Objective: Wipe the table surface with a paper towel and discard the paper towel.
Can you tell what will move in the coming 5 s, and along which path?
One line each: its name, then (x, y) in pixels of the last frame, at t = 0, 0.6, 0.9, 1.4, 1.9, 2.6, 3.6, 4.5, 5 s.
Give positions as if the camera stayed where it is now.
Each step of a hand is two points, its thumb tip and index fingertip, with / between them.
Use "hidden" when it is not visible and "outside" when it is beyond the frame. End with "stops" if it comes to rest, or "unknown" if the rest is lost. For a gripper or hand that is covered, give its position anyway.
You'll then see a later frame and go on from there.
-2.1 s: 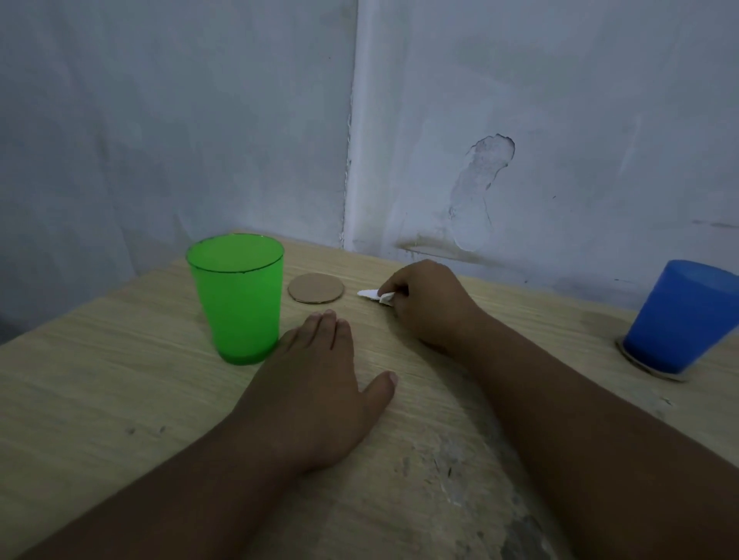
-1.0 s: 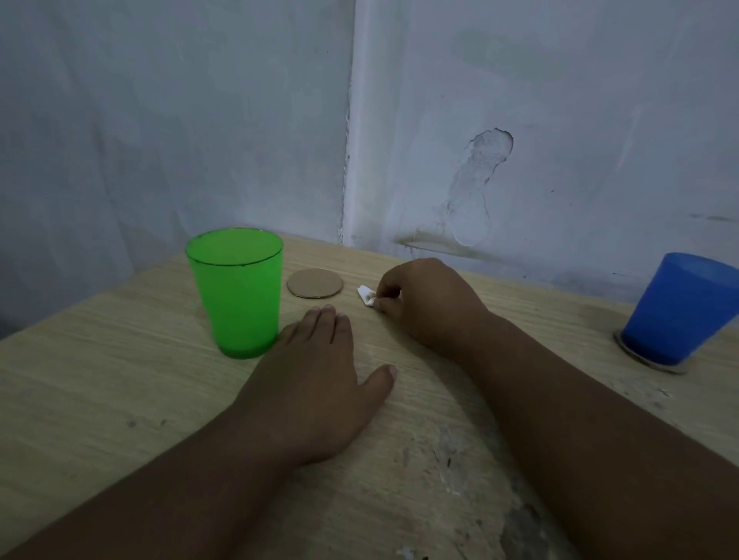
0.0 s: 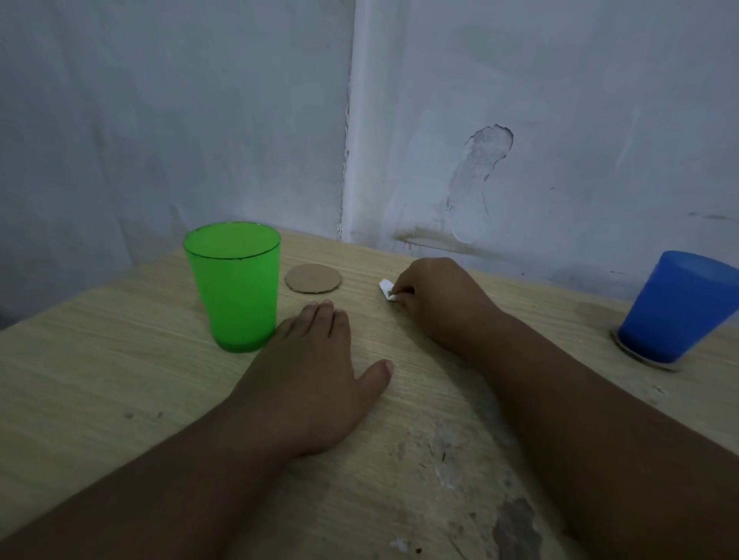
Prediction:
white paper towel: (388, 290) (387, 286) (382, 303) (375, 301) (376, 302) (379, 309) (370, 312) (383, 287) (407, 269)
right hand: (403, 296)/(390, 291) (402, 289)/(392, 291) (390, 302)/(386, 305) (385, 300)/(384, 305) (385, 305)/(379, 304) (389, 314)/(385, 315) (379, 315)/(385, 319) (405, 293)/(390, 291) (422, 272)/(409, 270)

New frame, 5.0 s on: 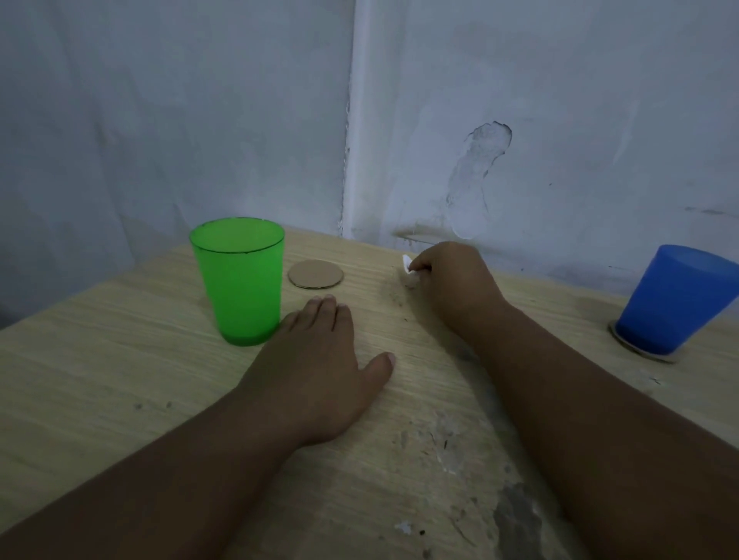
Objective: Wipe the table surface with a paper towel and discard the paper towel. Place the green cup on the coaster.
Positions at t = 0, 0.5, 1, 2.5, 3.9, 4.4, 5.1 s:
white paper towel: (408, 264) (397, 262) (378, 277) (691, 418) hidden hidden hidden
left hand: (390, 348)/(346, 292) (392, 347)/(347, 289) (389, 347)/(347, 291) (636, 439)/(588, 402) unknown
right hand: (422, 267)/(409, 265) (403, 267)/(396, 268) (384, 276)/(381, 287) (716, 421)/(684, 410) unknown

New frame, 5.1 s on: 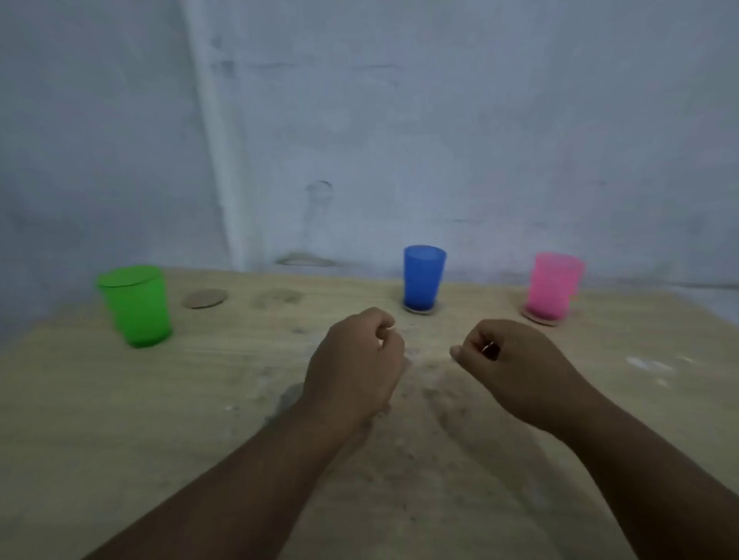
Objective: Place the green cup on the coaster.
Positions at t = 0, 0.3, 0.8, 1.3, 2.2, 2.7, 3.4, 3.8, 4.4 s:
round cardboard coaster: (206, 299) (206, 299) (206, 299) (193, 300) (257, 299) (238, 296) stops
green plastic cup: (137, 305) (137, 305) (137, 305) (137, 305) (137, 305) (137, 305) (177, 291) (268, 265) (263, 274)
left hand: (394, 327)/(397, 317) (214, 300)/(227, 298) (207, 336)/(196, 316) (208, 339)/(196, 311) (206, 331)/(202, 327) (112, 354)/(86, 354) (151, 347)/(129, 335) (231, 326)/(209, 305) (232, 326)/(211, 303)
right hand: (452, 345)/(470, 364) (300, 340)/(308, 340) (207, 308)/(214, 300) (181, 304)/(200, 285) (246, 302)/(269, 284) (143, 326)/(164, 294) (155, 306)/(186, 284) (249, 276)/(275, 260) (245, 284)/(272, 266)

